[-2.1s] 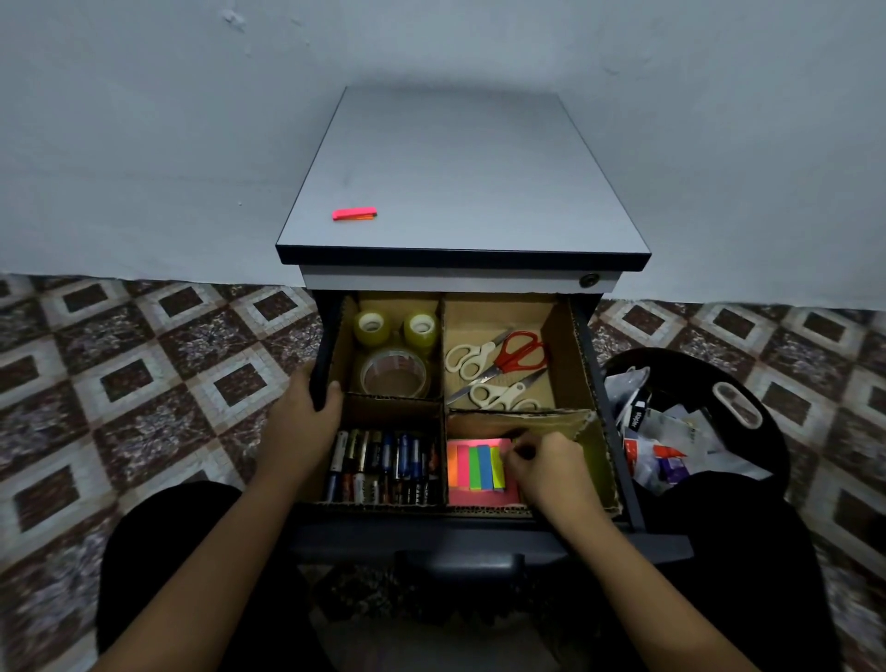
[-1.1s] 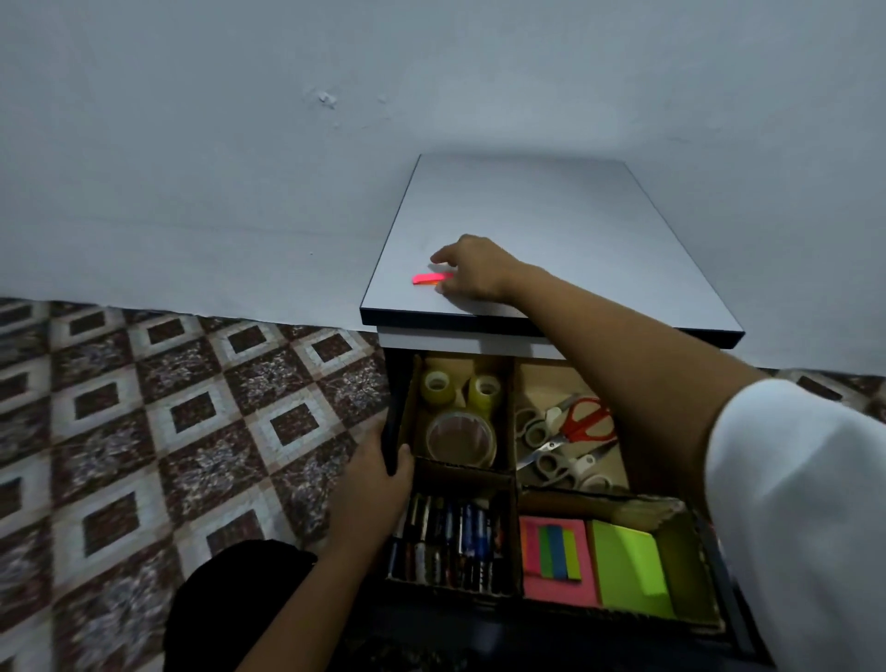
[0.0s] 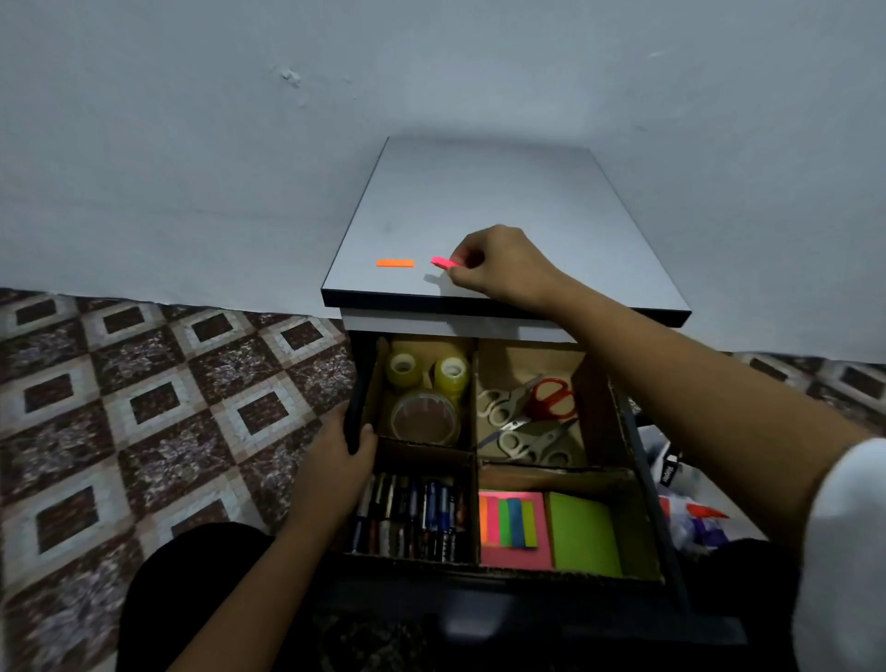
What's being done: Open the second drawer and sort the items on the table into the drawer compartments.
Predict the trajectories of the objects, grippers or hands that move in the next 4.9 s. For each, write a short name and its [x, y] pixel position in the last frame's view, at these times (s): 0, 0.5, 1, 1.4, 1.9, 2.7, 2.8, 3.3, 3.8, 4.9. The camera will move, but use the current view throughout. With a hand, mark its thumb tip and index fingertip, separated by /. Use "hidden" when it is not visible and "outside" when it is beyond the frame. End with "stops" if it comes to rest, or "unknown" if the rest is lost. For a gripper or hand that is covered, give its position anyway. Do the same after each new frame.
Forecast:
pink sticky-note strip: [444, 262] [537, 449] [547, 508] [542, 524] stops
right hand: [445, 267]/[451, 268] [538, 458]/[543, 465] [548, 509]/[562, 530] [559, 513]/[556, 527] [557, 515]/[547, 509] [552, 515]/[543, 519] [552, 513]/[544, 516] [518, 428]/[515, 422] [405, 263]/[402, 253] [421, 275]/[417, 270]

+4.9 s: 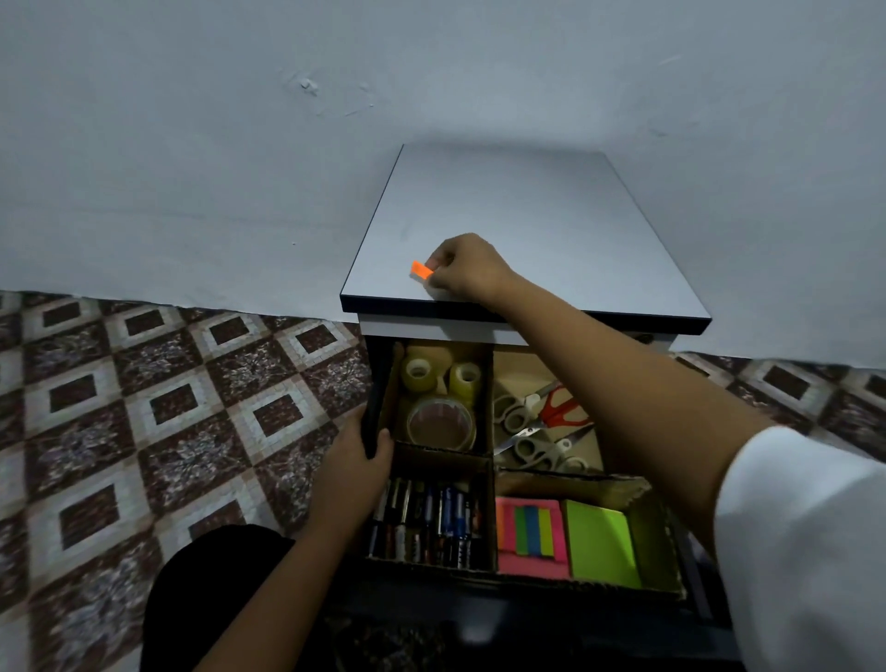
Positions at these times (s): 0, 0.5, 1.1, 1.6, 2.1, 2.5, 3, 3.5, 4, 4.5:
orange sticky-note strip: [422, 270] [534, 446] [500, 519] stops
left hand: [386, 425]/[371, 399] [386, 426]/[369, 401] [389, 426]/[370, 403] [388, 426]/[370, 404] [388, 426]/[368, 404] [388, 426]/[370, 404] [387, 425]/[370, 400] [387, 425]/[364, 401] [391, 438]/[375, 407] [475, 666]/[473, 552]
right hand: [437, 281]/[433, 276] [538, 446]/[538, 455] [508, 519]/[502, 520] [515, 521]/[501, 539] [512, 509]/[504, 510] [534, 459]/[525, 460] [557, 448]/[548, 439] [551, 448]/[545, 432] [573, 473]/[559, 441] [587, 665]/[553, 564]

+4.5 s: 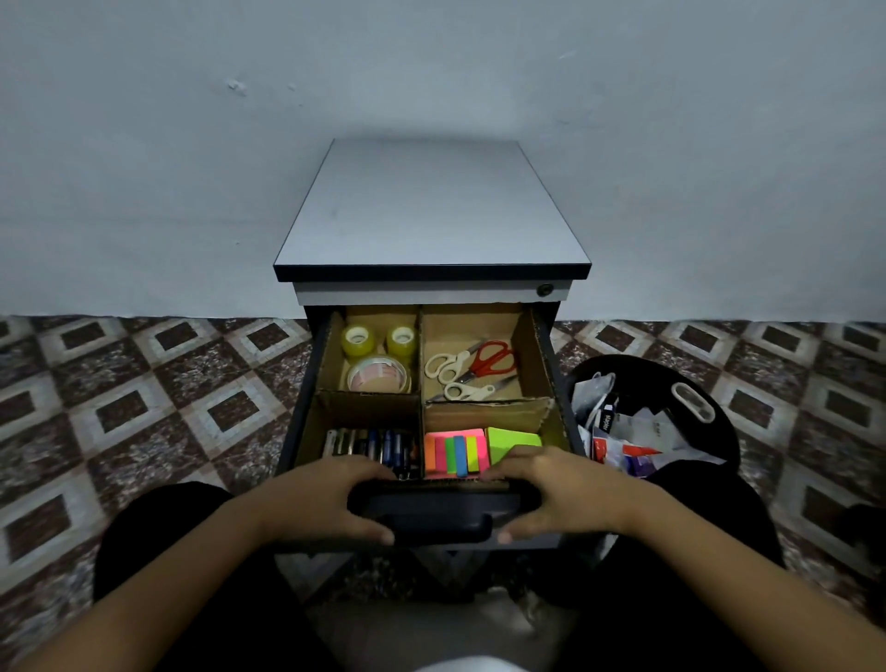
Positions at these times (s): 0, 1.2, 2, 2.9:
drawer with cardboard compartments: [429, 413] [433, 351] [433, 333] [432, 347]
left hand: [399, 538]/[406, 470] [391, 376]/[301, 338] [388, 331]/[311, 328] [409, 372]/[364, 383]
right hand: [493, 531]/[469, 467] [488, 365]/[558, 338] [476, 326]/[544, 318] [467, 378]/[513, 380]

